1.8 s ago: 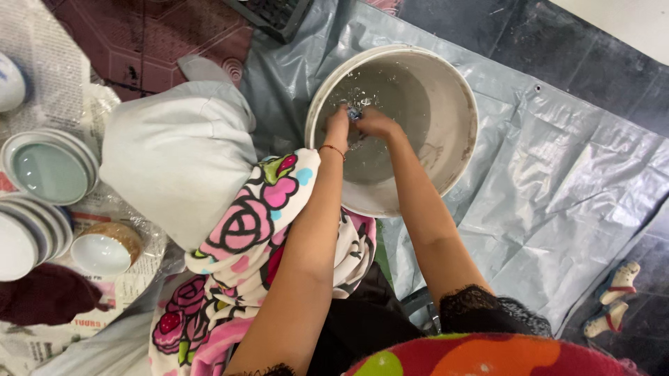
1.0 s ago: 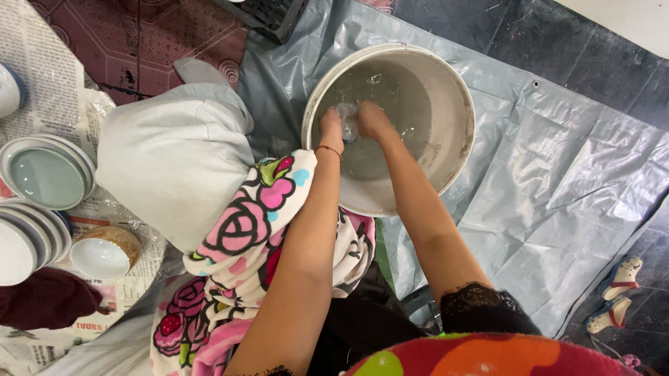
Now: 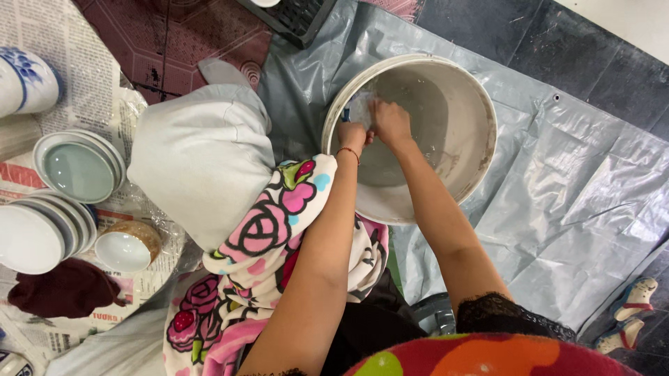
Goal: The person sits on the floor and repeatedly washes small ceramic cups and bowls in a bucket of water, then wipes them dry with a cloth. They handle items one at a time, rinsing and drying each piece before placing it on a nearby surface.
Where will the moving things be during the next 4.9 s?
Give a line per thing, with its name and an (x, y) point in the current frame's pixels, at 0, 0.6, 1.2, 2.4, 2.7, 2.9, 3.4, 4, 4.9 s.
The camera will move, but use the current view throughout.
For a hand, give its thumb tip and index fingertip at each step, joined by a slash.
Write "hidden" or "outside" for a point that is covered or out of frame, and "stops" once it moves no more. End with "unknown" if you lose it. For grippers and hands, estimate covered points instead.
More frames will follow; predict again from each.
blue and white checkered cup: (359, 111) (363, 111) (410, 126) (450, 149) (438, 175) (212, 264) (43, 368) (84, 348) outside
maroon cloth: (65, 289) (65, 289) (65, 289) (65, 289) (65, 289) (65, 289) (91, 295) (89, 316) (128, 359)
left hand: (361, 124)/(365, 125) (359, 115)/(347, 100) (396, 122)/(397, 102) (463, 190)/(468, 177) (331, 287)/(318, 263) (63, 368)/(15, 368) (84, 336)/(11, 355) outside outside
right hand: (372, 105)/(379, 107) (371, 101)/(381, 110) (415, 134)/(421, 111) (482, 157)/(451, 143) (489, 214)/(451, 157) (212, 281)/(208, 226) (11, 371)/(25, 344) (56, 351)/(65, 326) outside

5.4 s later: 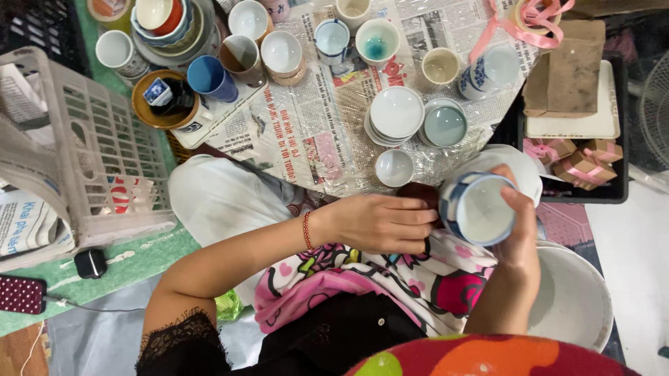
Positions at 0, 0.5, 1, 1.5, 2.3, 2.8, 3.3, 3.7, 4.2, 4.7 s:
blue and white checkered cup: (478, 208) (461, 225) hidden hidden hidden hidden hidden hidden hidden (477, 225)
maroon cloth: (420, 204) (409, 188) (437, 214) (433, 222) (458, 204) (453, 193) (444, 201) (422, 180) (427, 192) (441, 208)
left hand: (408, 243)/(412, 240) (424, 180)/(415, 167) (428, 237)/(428, 185) (414, 184)/(443, 184) (435, 184)/(454, 162) (433, 182)/(445, 154) (427, 201)/(435, 182) (412, 182)/(417, 168) (416, 200)/(426, 186) (430, 209)/(434, 187)
right hand: (510, 188)/(487, 184) (481, 208)/(463, 197) (415, 218)/(426, 186) (423, 230)/(442, 201) (501, 235)/(488, 205) (439, 219)/(452, 197) (450, 229)/(471, 191) (424, 207)/(462, 174) (463, 220)/(456, 190) (484, 228)/(493, 194)

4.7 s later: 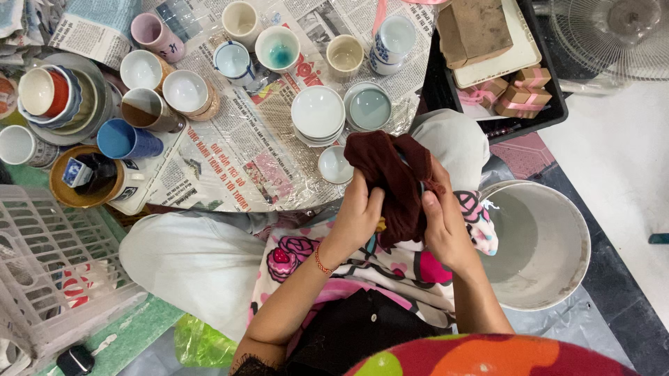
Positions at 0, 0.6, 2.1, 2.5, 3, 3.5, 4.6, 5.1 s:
blue and white checkered cup: (422, 189) (411, 197) (401, 185) (401, 180) (393, 205) (372, 206) hidden hidden
maroon cloth: (391, 180) (383, 176) (367, 180) (376, 169) (367, 183) (408, 180) (389, 181) (380, 181)
left hand: (377, 188)/(374, 165) (369, 184)/(371, 158) (354, 202)/(369, 188) (382, 203)/(373, 166) (360, 200)/(376, 165) (344, 194)/(354, 163) (373, 194)/(374, 158) (362, 187)/(369, 163)
right hand: (425, 193)/(424, 155) (431, 190)/(417, 172) (417, 203)/(440, 163) (413, 206)/(433, 176) (421, 182)/(397, 176) (445, 173)/(457, 161) (413, 177)/(410, 158) (400, 186)/(397, 166)

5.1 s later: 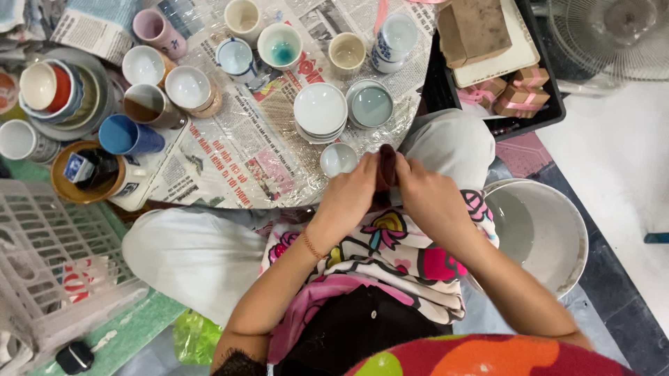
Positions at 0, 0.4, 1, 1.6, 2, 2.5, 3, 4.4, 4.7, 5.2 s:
blue and white checkered cup: hidden (361, 163) (381, 171) (398, 177) (406, 208) (417, 214) (394, 203) (383, 195) (388, 178) (435, 211)
maroon cloth: (386, 174) (376, 156) (401, 179) (401, 183) (389, 190) (386, 195) (419, 226) (400, 196) (402, 184) (527, 223)
left hand: (367, 180)/(374, 156) (362, 163)/(353, 133) (381, 189)/(388, 154) (390, 204)/(383, 156) (397, 212)/(396, 180) (352, 219)/(379, 180) (373, 195)/(404, 168) (387, 195)/(384, 167) (371, 172)/(391, 161) (416, 181)/(458, 170)
right hand: (406, 179)/(403, 159) (398, 161)/(398, 131) (426, 176)/(421, 161) (418, 180)/(413, 157) (416, 193)/(406, 172) (441, 199)/(439, 185) (420, 208)/(429, 210) (405, 183)/(387, 189) (384, 199)/(388, 193) (533, 259)/(554, 226)

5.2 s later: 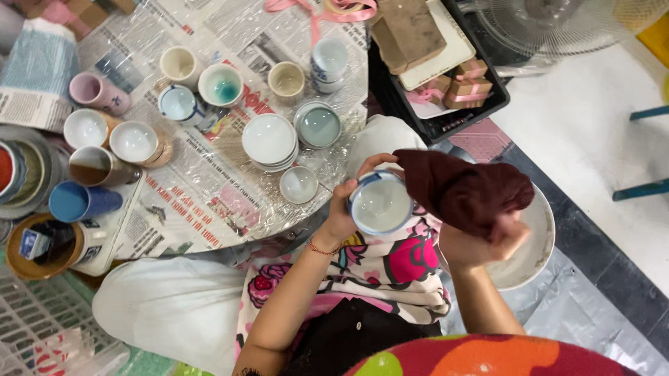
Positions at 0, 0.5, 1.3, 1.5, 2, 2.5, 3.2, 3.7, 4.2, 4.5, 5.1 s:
blue and white checkered cup: (380, 204) (454, 212) (506, 204) (479, 202) (455, 204) (478, 215) (422, 207) (187, 180) (151, 179) (147, 177) (121, 173)
maroon cloth: (467, 191) (462, 201) (514, 217) (487, 214) (465, 206) (486, 212) (477, 175) (256, 154) (218, 178) (212, 177) (235, 185)
left hand: (351, 181)/(393, 160) (436, 215)/(438, 168) (478, 215)/(485, 195) (457, 218)/(470, 185) (449, 206)/(463, 185) (454, 208)/(477, 190) (415, 214)/(414, 172) (196, 190)/(185, 175) (167, 185)/(180, 190) (159, 180)/(178, 188) (199, 180)/(196, 174)
right hand: (481, 223)/(492, 187) (450, 208)/(468, 184) (515, 209)/(516, 199) (488, 210)/(492, 204) (456, 221)/(467, 207) (500, 206)/(508, 200) (480, 185)/(476, 176) (208, 181)/(209, 163) (164, 186)/(189, 176) (161, 186)/(185, 178) (212, 213)/(221, 193)

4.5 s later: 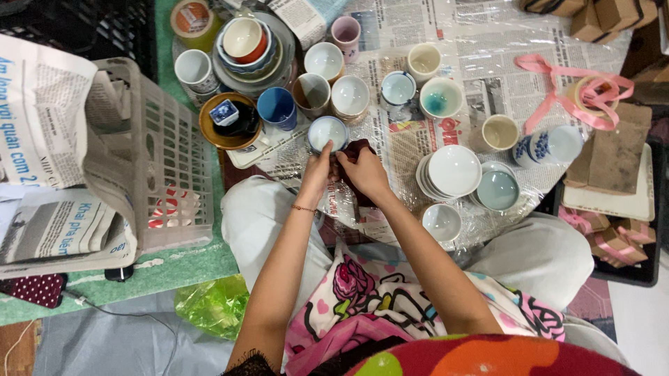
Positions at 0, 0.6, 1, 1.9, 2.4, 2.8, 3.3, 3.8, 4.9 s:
blue and white checkered cup: (328, 136) (311, 115) stops
maroon cloth: (358, 167) (376, 193) (376, 180) (366, 160) stops
tan speckled cup with white interior: (441, 222) (441, 222) (424, 214) (593, 349) (573, 322) (604, 285) (487, 190) (463, 186) (506, 322)
left hand: (329, 142)/(335, 157) (376, 178)/(372, 169) (400, 191)/(394, 163) (589, 348)/(608, 325) (572, 321)/(575, 296) (607, 287)/(630, 259) (481, 179)/(493, 157) (452, 182)/(462, 153) (515, 322)/(503, 302)
right hand: (338, 154)/(352, 159) (375, 218)/(385, 203) (409, 231)/(450, 193) (594, 358)/(654, 370) (571, 326)/(610, 323) (577, 277)/(652, 285) (468, 209)/(536, 172) (445, 207)/(504, 164) (520, 326)/(508, 337)

